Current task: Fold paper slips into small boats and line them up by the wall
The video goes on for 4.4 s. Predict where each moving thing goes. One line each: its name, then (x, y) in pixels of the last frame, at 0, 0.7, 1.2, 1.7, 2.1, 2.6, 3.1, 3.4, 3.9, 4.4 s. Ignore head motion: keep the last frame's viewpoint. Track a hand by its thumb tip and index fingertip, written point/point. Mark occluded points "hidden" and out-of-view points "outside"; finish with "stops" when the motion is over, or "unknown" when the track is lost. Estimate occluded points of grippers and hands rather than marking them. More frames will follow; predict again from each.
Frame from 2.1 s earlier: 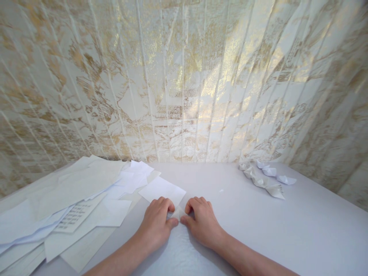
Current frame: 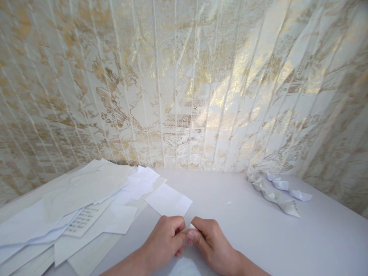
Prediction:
off-white folded paper boat: (190, 228) (191, 225) (188, 216) (189, 215) (189, 215) (190, 214) (189, 216) (189, 216) (187, 216) (189, 224)
left hand: (189, 235)/(180, 240) (189, 231)/(181, 240) (189, 223)/(189, 220) (187, 219)/(186, 218) (187, 219)/(185, 218) (186, 219)/(184, 220) (188, 218)/(186, 219) (186, 218)/(185, 218) (188, 219)/(185, 215) (190, 222)/(182, 212)
right hand: (189, 228)/(194, 243) (190, 222)/(201, 238) (193, 216)/(191, 228) (194, 220)/(187, 218) (194, 221)/(186, 209) (194, 221)/(188, 205) (194, 224)/(187, 206) (194, 224)/(188, 206) (191, 227)/(186, 207) (194, 217)/(188, 214)

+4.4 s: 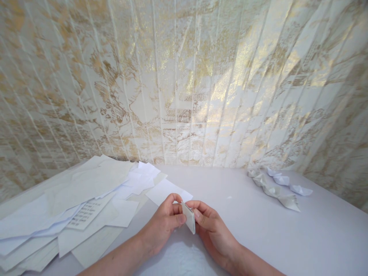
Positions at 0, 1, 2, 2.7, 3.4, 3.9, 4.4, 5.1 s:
left hand: (191, 216)/(182, 206) (193, 219)/(196, 202) (192, 221)/(195, 218) (191, 234)/(188, 220) (191, 219)/(185, 224) (189, 217)/(188, 221) (189, 222)/(201, 218) (187, 224)/(202, 218)
right hand: (195, 210)/(188, 208) (194, 213)/(193, 207) (189, 214)/(191, 217) (191, 227)/(194, 234) (191, 216)/(196, 225) (193, 215)/(190, 220) (190, 217)/(194, 224) (190, 215)/(195, 223)

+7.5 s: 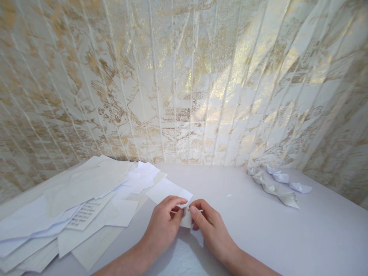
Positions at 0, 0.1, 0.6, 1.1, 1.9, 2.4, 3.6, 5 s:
off-white folded paper boat: (186, 218) (185, 216) (188, 215) (188, 210) (190, 212) (188, 222) (188, 217) (187, 221)
left hand: (183, 209)/(189, 204) (181, 208)/(189, 205) (183, 213)/(192, 210) (183, 212)/(189, 204) (191, 212)/(198, 211) (184, 215)/(185, 219) (183, 208)/(178, 215) (194, 212)/(187, 208)
right hand: (191, 207)/(189, 215) (192, 204)/(189, 214) (192, 206)/(190, 212) (195, 211)/(192, 204) (195, 211)/(191, 202) (196, 218)/(189, 203) (193, 212)/(191, 215) (198, 219)/(190, 206)

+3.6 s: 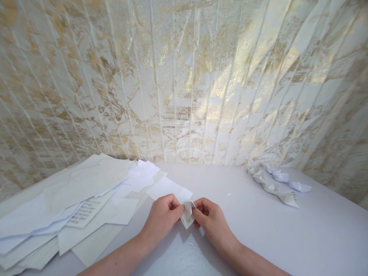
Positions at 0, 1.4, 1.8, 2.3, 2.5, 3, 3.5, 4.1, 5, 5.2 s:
off-white folded paper boat: (187, 215) (187, 218) (188, 215) (190, 220) (188, 222) (184, 213) (182, 219) (183, 221) (180, 227) (179, 229)
left hand: (183, 206)/(178, 213) (194, 209)/(187, 205) (189, 216)/(190, 207) (189, 210)/(191, 211) (185, 210)/(184, 217) (173, 209)/(170, 215) (170, 213)/(176, 210) (173, 214)/(179, 214) (178, 215)/(181, 221) (175, 216)/(179, 223)
right hand: (192, 210)/(191, 213) (197, 217)/(190, 204) (198, 216)/(190, 204) (198, 213)/(190, 214) (196, 214)/(188, 215) (195, 216)/(189, 208) (192, 220)/(188, 224) (192, 222)/(192, 230) (194, 222)/(191, 234) (194, 222)/(191, 234)

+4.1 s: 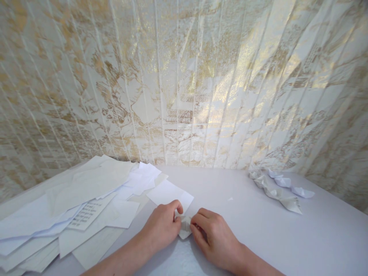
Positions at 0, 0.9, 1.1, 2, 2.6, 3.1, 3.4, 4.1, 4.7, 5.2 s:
off-white folded paper boat: (184, 226) (181, 232) (181, 234) (184, 232) (187, 225) (187, 227) (187, 227) (186, 229) (183, 232) (180, 238)
left hand: (174, 219)/(180, 219) (179, 219)/(183, 225) (176, 220)/(180, 227) (181, 225)/(183, 225) (183, 233)/(189, 243) (181, 234)/(185, 245) (180, 233)/(184, 243) (178, 233)/(180, 244) (179, 220)/(184, 223) (177, 223)/(180, 232)
right hand: (193, 227)/(194, 235) (195, 227)/(192, 239) (195, 227)/(192, 239) (194, 232)/(192, 243) (197, 231)/(192, 238) (194, 235)/(189, 241) (194, 236)/(190, 242) (198, 231)/(196, 242) (194, 228)/(193, 240) (192, 230)/(189, 242)

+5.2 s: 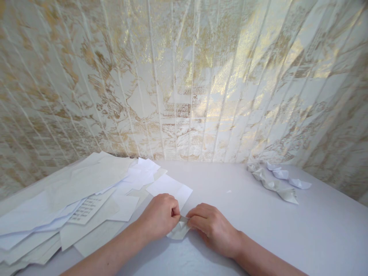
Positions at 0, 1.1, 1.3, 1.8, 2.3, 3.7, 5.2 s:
off-white folded paper boat: (179, 229) (277, 204) (288, 212) (286, 210) (314, 198) hidden (311, 194)
off-white paper slip: hidden hidden hidden hidden hidden (110, 170) (182, 199)
left hand: (176, 215)/(179, 224) (190, 214)/(189, 222) (192, 216)/(190, 224) (192, 219)/(189, 228) (191, 220)/(190, 230) (108, 182)/(107, 177) (184, 224)/(181, 216)
right hand: (191, 222)/(188, 233) (300, 212)/(278, 207) (320, 220)/(292, 211) (288, 218)/(284, 220) (313, 202)/(313, 201) (182, 220)/(180, 229) (200, 196)/(198, 193)

